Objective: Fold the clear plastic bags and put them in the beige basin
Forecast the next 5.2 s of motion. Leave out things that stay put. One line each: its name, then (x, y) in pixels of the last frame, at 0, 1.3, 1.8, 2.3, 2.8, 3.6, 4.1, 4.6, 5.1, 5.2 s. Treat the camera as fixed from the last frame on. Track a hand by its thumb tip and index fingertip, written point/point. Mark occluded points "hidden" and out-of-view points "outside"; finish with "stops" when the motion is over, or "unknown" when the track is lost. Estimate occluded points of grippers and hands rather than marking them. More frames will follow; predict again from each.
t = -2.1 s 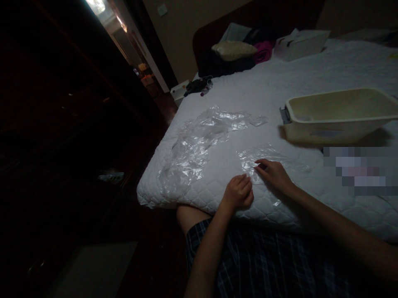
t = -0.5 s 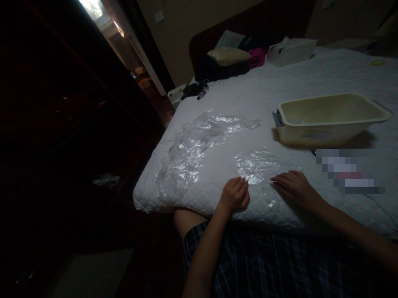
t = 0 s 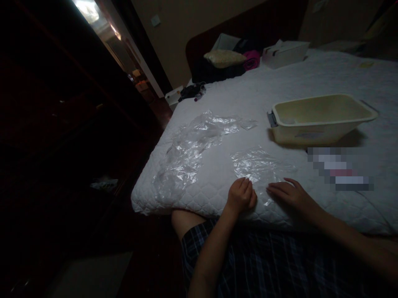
left hand: (253, 193)/(253, 184) (256, 197)/(258, 188) (256, 197)/(258, 188) (257, 198)/(258, 188) (257, 198)/(257, 188) (257, 198)/(256, 187) (258, 199)/(259, 186) (268, 198)/(268, 188) (268, 200)/(268, 190) (268, 200)/(268, 192)
right hand: (280, 195)/(267, 191) (261, 178)/(260, 174) (259, 179)/(254, 175) (259, 179)/(253, 176) (252, 177)/(249, 178) (265, 177)/(260, 176) (289, 189)/(278, 183) (286, 189)/(279, 184) (281, 184)/(276, 182) (277, 181)/(274, 180)

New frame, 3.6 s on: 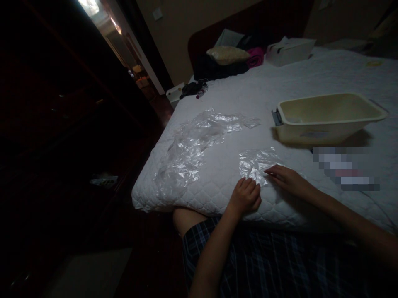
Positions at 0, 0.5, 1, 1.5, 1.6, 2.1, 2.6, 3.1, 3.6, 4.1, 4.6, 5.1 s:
left hand: (259, 197)/(259, 186) (261, 198)/(262, 185) (271, 198)/(272, 188) (271, 199)/(272, 189) (271, 199)/(271, 191) (271, 199)/(272, 189) (271, 198)/(272, 188) (271, 199)/(273, 187) (277, 188)/(273, 177) (278, 191)/(274, 179) (278, 192)/(274, 178) (289, 195)/(281, 175)
right hand: (269, 176)/(264, 174) (293, 189)/(282, 183) (291, 188)/(283, 183) (285, 183)/(280, 181) (281, 181)/(278, 180) (272, 175)/(269, 174) (269, 180)/(263, 177) (298, 176)/(294, 171) (300, 175)/(303, 178) (299, 164)/(299, 164) (285, 159)/(282, 158) (295, 175)/(296, 174)

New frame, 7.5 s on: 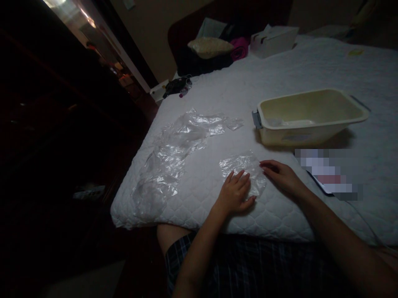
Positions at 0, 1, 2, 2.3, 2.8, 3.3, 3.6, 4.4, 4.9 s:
clear plastic bag: (244, 170) (242, 176) (241, 183) (241, 183) (236, 185) (240, 184) (243, 183) (241, 184) (239, 185)
left hand: (255, 199)/(253, 184) (222, 174)/(221, 170) (218, 177)/(220, 176) (218, 177)/(221, 177) (226, 186)/(228, 179) (228, 190)/(228, 182) (224, 188)/(223, 180) (223, 179)/(219, 186) (224, 186)/(220, 185)
right hand: (262, 169)/(259, 164) (254, 163)/(254, 161) (255, 166)/(255, 163) (257, 168)/(252, 159) (243, 192)/(237, 176) (254, 177)/(247, 168) (263, 168)/(262, 166) (254, 179)/(257, 178) (253, 178)/(257, 178)

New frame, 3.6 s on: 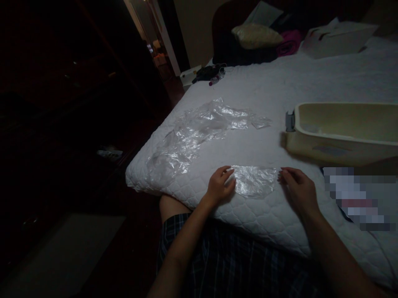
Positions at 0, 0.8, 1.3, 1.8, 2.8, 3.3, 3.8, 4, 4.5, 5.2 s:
clear plastic bag: (254, 180) (252, 182) (250, 182) (249, 184) (252, 188) (243, 188) (257, 188) (257, 187) (258, 187) (255, 188)
left hand: (234, 179)/(235, 172) (234, 172)/(228, 177) (234, 178)/(230, 176) (233, 178)/(230, 176) (228, 184)/(233, 183) (231, 185)/(233, 186) (232, 192)/(234, 190) (235, 203)/(238, 190) (236, 209)/(239, 196) (236, 209)/(239, 195)
right hand: (281, 172)/(280, 170) (268, 180)/(270, 181) (267, 179)/(270, 181) (266, 181)/(267, 179) (273, 190)/(271, 174) (246, 198)/(246, 176) (241, 216)/(239, 191) (240, 216)/(239, 191) (243, 206)/(239, 187) (275, 196)/(275, 175)

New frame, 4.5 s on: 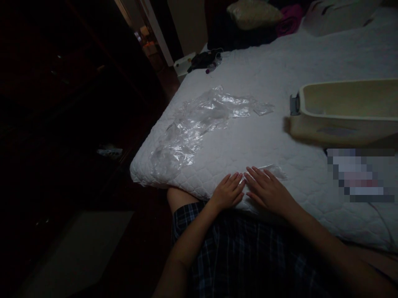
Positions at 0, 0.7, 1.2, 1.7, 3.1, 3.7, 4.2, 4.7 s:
clear plastic bag: (264, 172) (260, 174) (248, 168) (247, 169) (247, 163) (247, 165) (248, 162) (245, 165)
left hand: (243, 195)/(245, 182) (243, 195)/(245, 182) (242, 194)/(239, 177) (242, 181)/(244, 171) stops
right hand: (250, 191)/(245, 174) (280, 179)/(280, 159) (250, 183)/(247, 167) (251, 184)/(248, 166) (330, 178)/(341, 167) (314, 169)/(325, 157) (248, 176)/(242, 166) (251, 177)/(243, 167)

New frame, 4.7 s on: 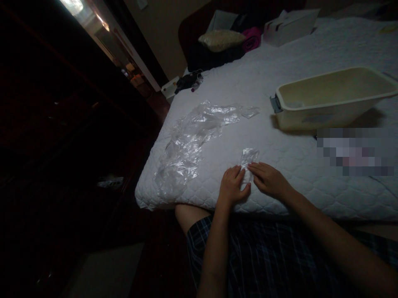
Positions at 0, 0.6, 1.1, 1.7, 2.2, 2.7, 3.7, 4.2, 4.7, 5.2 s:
left hand: (248, 184)/(246, 170) (242, 175)/(247, 171) (242, 175)/(244, 169) (242, 175)/(244, 172) (242, 174)/(243, 169) (242, 168)/(243, 171) (243, 165)/(241, 169) (251, 168)/(249, 168) (252, 169)/(253, 165) (252, 169)/(252, 164)
right hand: (255, 176)/(246, 168) (261, 173)/(248, 167) (257, 172)/(250, 164) (255, 177)/(248, 166) (255, 172)/(250, 168) (252, 167)/(251, 168) (253, 164)/(256, 162) (252, 165)/(256, 161) (258, 169)/(254, 158) (256, 176)/(251, 165)

